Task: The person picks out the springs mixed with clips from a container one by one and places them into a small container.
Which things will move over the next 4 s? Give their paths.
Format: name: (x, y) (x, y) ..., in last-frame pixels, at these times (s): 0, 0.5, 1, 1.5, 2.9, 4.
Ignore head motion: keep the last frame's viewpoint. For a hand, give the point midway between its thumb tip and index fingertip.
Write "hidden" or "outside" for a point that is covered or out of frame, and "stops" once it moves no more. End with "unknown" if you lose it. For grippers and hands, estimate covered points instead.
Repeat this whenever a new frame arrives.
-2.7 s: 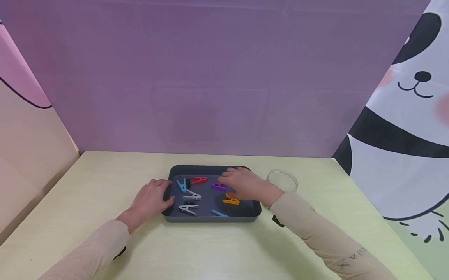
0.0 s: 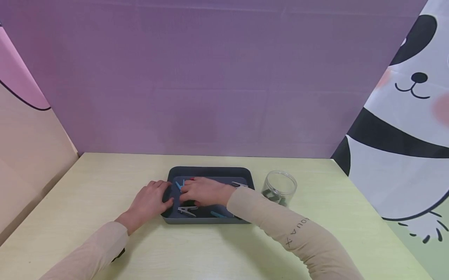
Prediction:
black spring: (188, 203) (190, 202) (202, 196) (215, 191) (259, 171) (276, 179)
right hand: (198, 202) (202, 199) (210, 196) (225, 190) (266, 171) (284, 177)

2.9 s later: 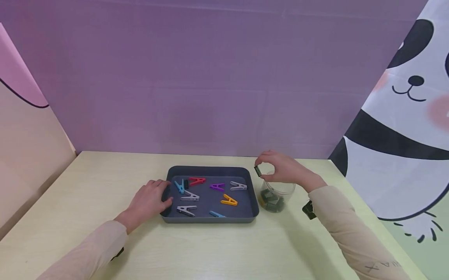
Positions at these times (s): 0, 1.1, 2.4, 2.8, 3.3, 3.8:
black spring: (258, 171) (275, 179) hidden hidden hidden hidden
right hand: (266, 171) (283, 177) (270, 171) (255, 176) (238, 181) (224, 183)

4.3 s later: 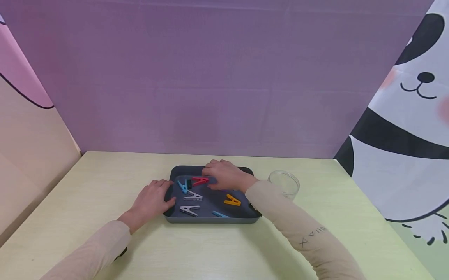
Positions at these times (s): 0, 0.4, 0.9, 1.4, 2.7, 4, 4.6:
black spring: (189, 184) (189, 184) (189, 184) (189, 184) (191, 180) (227, 181) (251, 178)
right hand: (216, 181) (208, 181) (202, 182) (200, 183) (202, 181) (236, 182) (259, 178)

